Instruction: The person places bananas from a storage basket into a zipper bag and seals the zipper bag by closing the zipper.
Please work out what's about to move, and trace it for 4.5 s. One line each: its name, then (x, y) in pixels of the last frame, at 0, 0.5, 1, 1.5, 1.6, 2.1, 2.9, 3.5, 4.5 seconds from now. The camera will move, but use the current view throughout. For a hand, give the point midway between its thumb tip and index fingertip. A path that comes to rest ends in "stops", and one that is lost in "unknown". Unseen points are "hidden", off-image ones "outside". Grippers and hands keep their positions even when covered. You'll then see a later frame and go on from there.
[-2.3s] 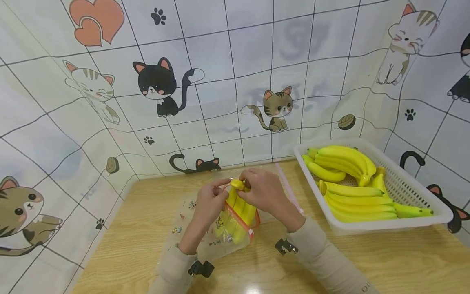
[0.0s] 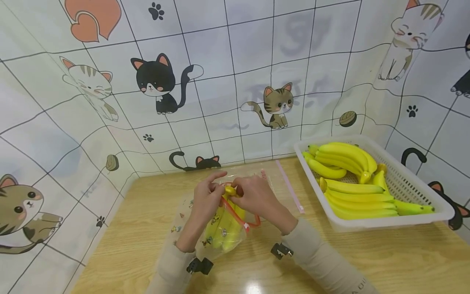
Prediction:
clear zipper bag with red zipper: (216, 225) (217, 223) (218, 223) (217, 224) (217, 223) (216, 221) (217, 216) (212, 215) (213, 214)
yellow banana bunch: (227, 221) (225, 221) (224, 222) (223, 222) (223, 222) (220, 220) (214, 220) (207, 221) (208, 220)
left hand: (228, 181) (227, 180) (227, 181) (225, 179) (224, 178) (220, 175) (209, 171) (204, 169) (208, 170)
right hand: (234, 194) (233, 191) (233, 193) (233, 193) (233, 193) (236, 188) (261, 171) (266, 166) (297, 171)

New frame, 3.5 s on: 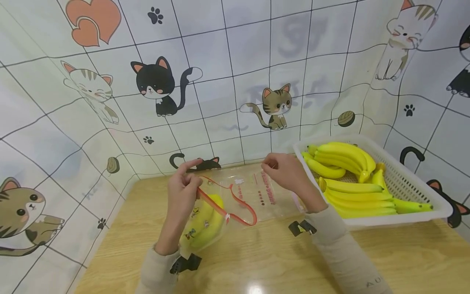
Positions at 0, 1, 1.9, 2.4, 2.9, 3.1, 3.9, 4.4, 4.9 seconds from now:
left hand: (204, 170) (208, 171) (210, 172) (211, 173) (210, 173) (211, 173) (213, 175) stops
right hand: (265, 166) (296, 171) (322, 190) (325, 193) (325, 188) (325, 188) (324, 192) (323, 184) (328, 172)

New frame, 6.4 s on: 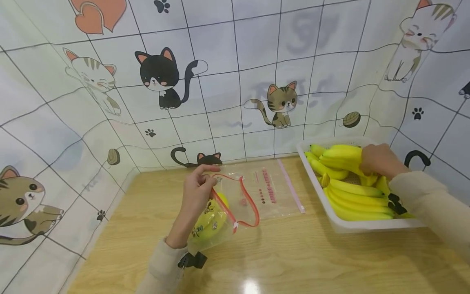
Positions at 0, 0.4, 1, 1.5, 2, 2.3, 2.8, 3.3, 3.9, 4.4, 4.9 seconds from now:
yellow bunch of three bananas: hidden hidden (336, 147) (326, 133) (286, 133) (267, 144) (253, 165) (255, 170) (258, 170) (259, 169) (265, 177)
left hand: (220, 175) (219, 174) (219, 173) (219, 174) (218, 174) (218, 174) (218, 173) (218, 174) (220, 174) (220, 174) (228, 180)

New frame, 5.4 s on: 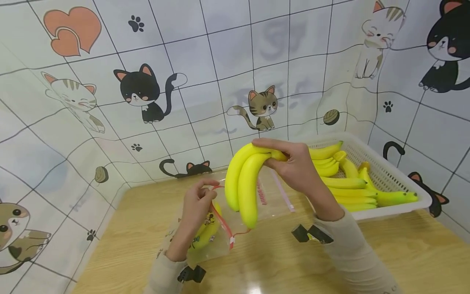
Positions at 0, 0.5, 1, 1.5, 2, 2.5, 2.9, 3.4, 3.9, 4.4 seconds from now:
yellow bunch of three bananas: (244, 176) (242, 177) (240, 177) (237, 180) (235, 183) (234, 188) (233, 190) (231, 191) (230, 193) (230, 188)
left hand: (219, 189) (217, 187) (213, 185) (211, 183) (212, 184) (214, 186) (213, 186) (211, 184) stops
right hand: (260, 153) (259, 153) (257, 154) (252, 156) (248, 159) (245, 163) (244, 165) (243, 167) (241, 168) (244, 163)

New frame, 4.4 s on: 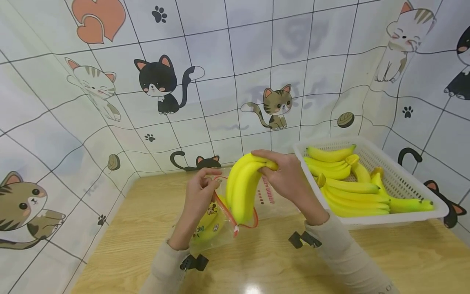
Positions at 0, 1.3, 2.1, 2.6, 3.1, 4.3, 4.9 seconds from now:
yellow banana bunch: (209, 222) (209, 222) (202, 228) (198, 232) (198, 234) (176, 222) (175, 222)
yellow bunch of three bananas: (243, 184) (246, 178) (227, 204) (221, 216) (222, 218) (218, 222) (215, 225)
right hand: (259, 160) (265, 156) (240, 180) (230, 189) (230, 191) (230, 195) (225, 200)

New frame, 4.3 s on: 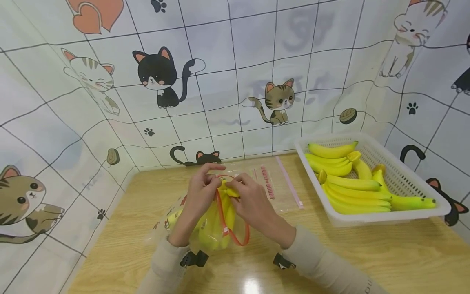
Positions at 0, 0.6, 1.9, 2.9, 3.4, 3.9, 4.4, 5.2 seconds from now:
yellow bunch of three bananas: (218, 218) (216, 222) (213, 224) (213, 222) (213, 222) (213, 222) (214, 222) (211, 226)
right hand: (231, 192) (225, 197) (225, 200) (228, 198) (232, 196) (233, 192) (235, 189) (232, 201)

